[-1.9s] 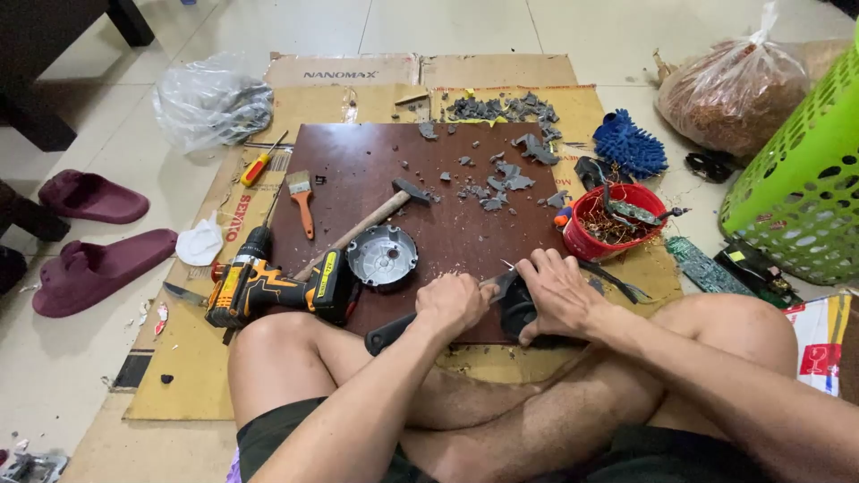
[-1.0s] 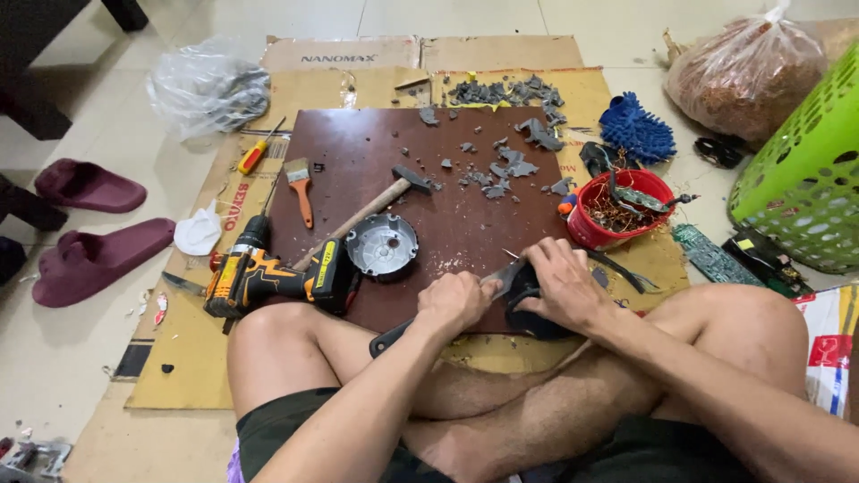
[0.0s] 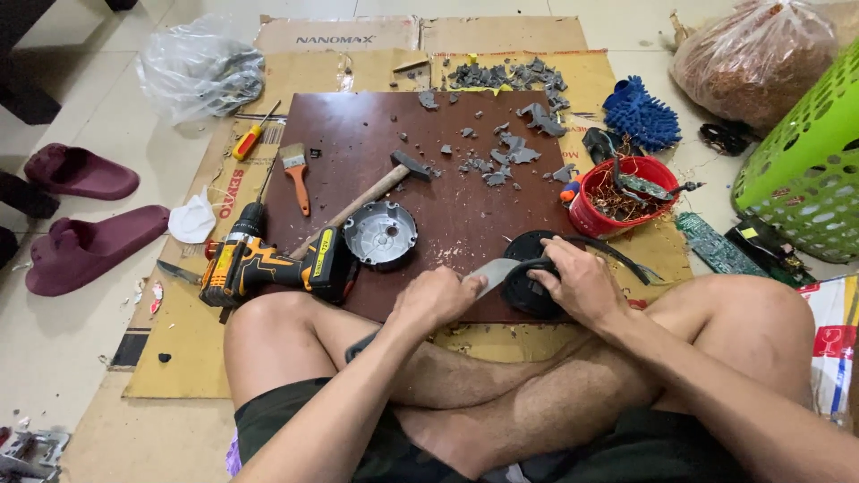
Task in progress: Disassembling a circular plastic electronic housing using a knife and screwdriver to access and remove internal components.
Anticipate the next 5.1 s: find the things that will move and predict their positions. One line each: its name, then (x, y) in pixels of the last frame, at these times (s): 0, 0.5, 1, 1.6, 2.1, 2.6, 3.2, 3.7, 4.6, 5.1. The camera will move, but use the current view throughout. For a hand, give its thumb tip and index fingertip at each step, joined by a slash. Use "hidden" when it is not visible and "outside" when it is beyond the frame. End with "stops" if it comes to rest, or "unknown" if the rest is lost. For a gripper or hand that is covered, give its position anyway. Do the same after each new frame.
black-handled knife: (436, 303) (444, 270) (449, 280) (442, 285) stops
round black housing with cable: (540, 275) (538, 273) (536, 274) (545, 274) (537, 281) (531, 279) (532, 280) (539, 285) (552, 312) (544, 308)
flat black round cover plate: (537, 268) (535, 266) (533, 267) (543, 265) (535, 273) (529, 269) (527, 269) (538, 269) (560, 238) (537, 238)
left hand: (474, 281)/(458, 296) (465, 259)/(450, 269) (477, 273)/(467, 248) (519, 266)/(502, 268) (510, 285)/(506, 278) (503, 278)/(502, 271) (503, 269)/(506, 267) (520, 274)/(516, 267) (519, 253)/(525, 252) (507, 256)/(511, 256)
right hand: (534, 273)/(545, 262) (527, 276)/(534, 253) (527, 280)/(534, 269) (553, 272)/(553, 266) (539, 296)/(542, 234) (510, 321)/(538, 222) (516, 312)/(525, 233) (519, 304)/(536, 240) (545, 282)/(613, 195) (537, 274)/(532, 263)

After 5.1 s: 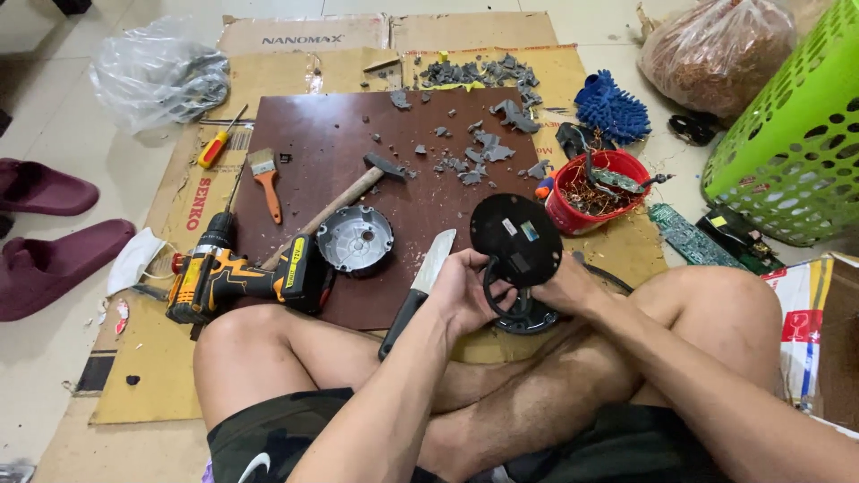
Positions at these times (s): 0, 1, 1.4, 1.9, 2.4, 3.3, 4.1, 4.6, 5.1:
round black housing with cable: (526, 309) (514, 295) (518, 284) (522, 273) (534, 256) stops
flat black round cover plate: (515, 240) (472, 249) (464, 262) (438, 261) (443, 267) (507, 261) (523, 276) (509, 301) (511, 324)
left hand: (486, 259)/(490, 259) (464, 270)/(461, 274) (439, 290)/(438, 291) (396, 294)/(401, 273) (417, 276)/(416, 279) (425, 314)/(424, 297) (471, 270)/(473, 266) (500, 301)/(502, 294) (495, 289)/(495, 275)
right hand: (519, 275)/(514, 264) (505, 251)/(512, 235) (501, 250)/(499, 228) (505, 229)/(522, 223) (539, 218)/(537, 202) (524, 281)/(524, 264) (561, 312)/(523, 289) (520, 286)/(512, 275) (518, 298)/(520, 302)

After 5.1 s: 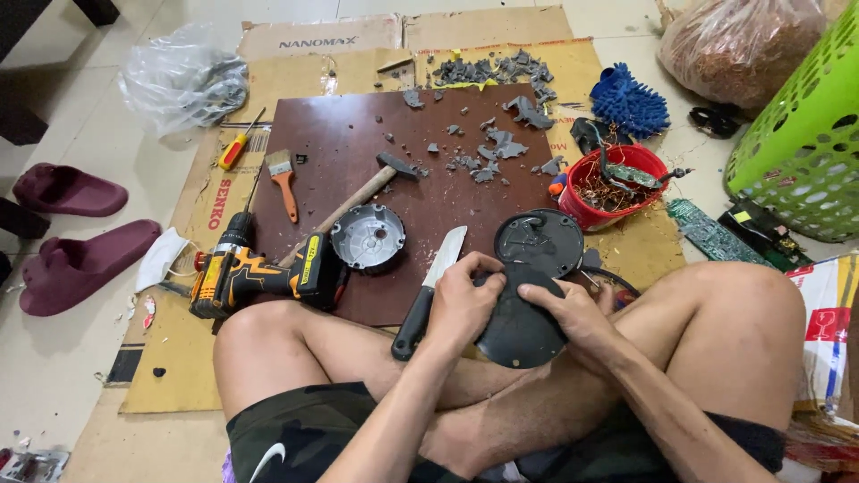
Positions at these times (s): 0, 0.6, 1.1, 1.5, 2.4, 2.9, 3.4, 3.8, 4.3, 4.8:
black-handled knife: (427, 288) (427, 288) (427, 288) (427, 288) (427, 288) (417, 298) (426, 287) (397, 254) stops
round black housing with cable: (540, 243) (540, 243) (540, 243) (540, 243) (540, 243) (530, 255) (532, 262) (533, 260) stops
flat black round cover plate: (518, 317) (518, 348) (517, 356) (538, 310) hidden hidden hidden hidden hidden hidden
round silver metal casing: (368, 237) (368, 237) (368, 237) (368, 237) (368, 237) (368, 237) (368, 237) (366, 230) (369, 219) (369, 219)
left hand: (502, 281)/(501, 267) (509, 307)/(493, 303) (501, 282)/(504, 302) (485, 272)/(482, 290) (422, 298)/(418, 306) (418, 301)/(416, 309) (435, 305)/(412, 295) (400, 270)/(384, 275) (372, 262)/(365, 256) (340, 252)/(329, 245)
right hand: (526, 290)/(528, 294) (500, 322)/(512, 319) (507, 296)/(503, 316) (548, 266)/(538, 278) (516, 220)/(542, 199) (567, 229)/(586, 224) (571, 214)/(561, 237) stops

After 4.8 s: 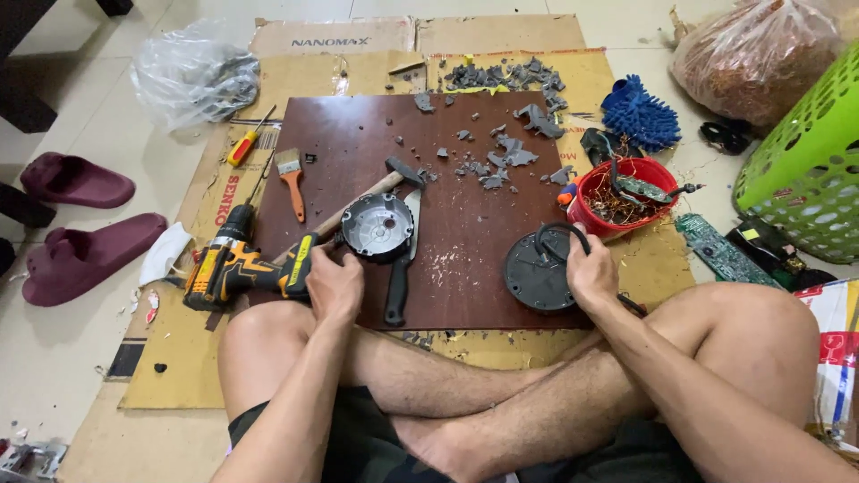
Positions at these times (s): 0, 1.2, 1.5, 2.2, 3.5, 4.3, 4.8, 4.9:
round black housing with cable: (544, 270) (524, 255) (502, 250) (502, 250) (502, 250) (502, 250) (501, 253) (505, 257)
long blue-handled screwdriver: (574, 286) (574, 286) (574, 286) (574, 272) (436, 307) (431, 319) (400, 304) (398, 310)
left hand: (346, 259)/(335, 251) (403, 302)/(393, 299) (402, 302)/(393, 297) (400, 304)/(389, 299) (472, 313)/(470, 316) (440, 336)/(438, 334) (415, 324)/(420, 290) (410, 326)/(417, 297)
right hand: (576, 228)/(571, 246) (548, 225)/(559, 224) (577, 237)/(560, 234) (588, 281)/(599, 277) (488, 295)/(495, 314) (560, 190)/(592, 169) (498, 254)/(518, 213) (502, 259)/(517, 219)

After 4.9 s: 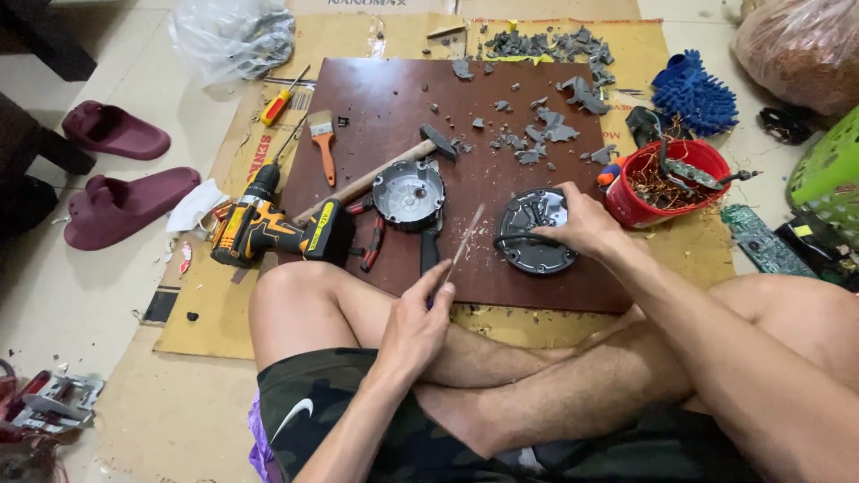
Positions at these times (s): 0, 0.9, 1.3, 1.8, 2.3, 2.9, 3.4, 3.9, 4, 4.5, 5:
round black housing with cable: (540, 232) (545, 252) (547, 249) (562, 255) (555, 260) (556, 269) (558, 270) (560, 265) (559, 267) (556, 262) (563, 256)
long blue-handled screwdriver: (452, 264) (484, 279) (489, 285) (500, 288) (484, 274) (481, 295) (485, 297) (489, 286) (490, 288) (500, 298) (507, 294)
left hand: (445, 290)/(452, 263) (474, 301)/(486, 284) (491, 306)/(493, 285) (492, 307)/(505, 287) (475, 291)/(489, 274) (472, 313)/(487, 295) (468, 316)/(489, 304) (479, 300)/(486, 297) (482, 294)/(481, 293) (492, 324)/(500, 305) (501, 322)/(503, 297)
right hand: (536, 234)/(555, 194) (544, 248)/(556, 226) (540, 246)/(562, 223) (561, 250)/(575, 227) (543, 261)/(570, 235) (539, 231)/(535, 218) (557, 303)/(569, 213) (541, 271)/(560, 229) (543, 275)/(553, 232) (551, 264)/(556, 234) (555, 255)/(570, 216)

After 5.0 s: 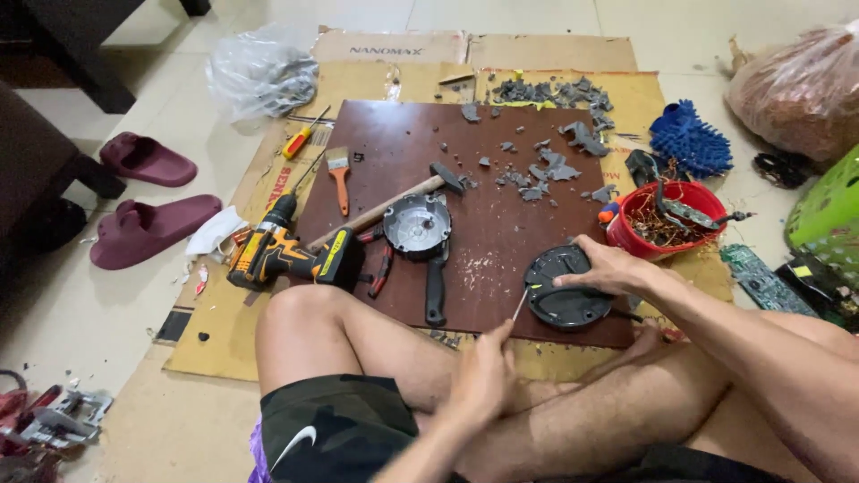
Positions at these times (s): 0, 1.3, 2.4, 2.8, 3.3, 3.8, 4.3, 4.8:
round black housing with cable: (568, 287) (570, 291) (564, 299) (566, 303) (570, 305) (570, 298) (577, 292) (577, 291)
long blue-handled screwdriver: (511, 322) (506, 310) (503, 317) (500, 320) (498, 328) (524, 327) (529, 321) (533, 328)
left hand: (506, 349)/(507, 326) (501, 332)/(512, 315) (499, 335)/(507, 317) (497, 335)/(507, 317) (486, 338)/(501, 334) (527, 359)/(529, 352) (529, 372)/(524, 320) (528, 343)/(532, 321)
right hand: (560, 286)/(574, 248) (564, 278)/(581, 261) (535, 237)/(541, 221) (555, 314)/(580, 253) (558, 313)/(578, 266) (568, 306)/(588, 270) (573, 299)/(599, 263) (570, 297)/(607, 272)

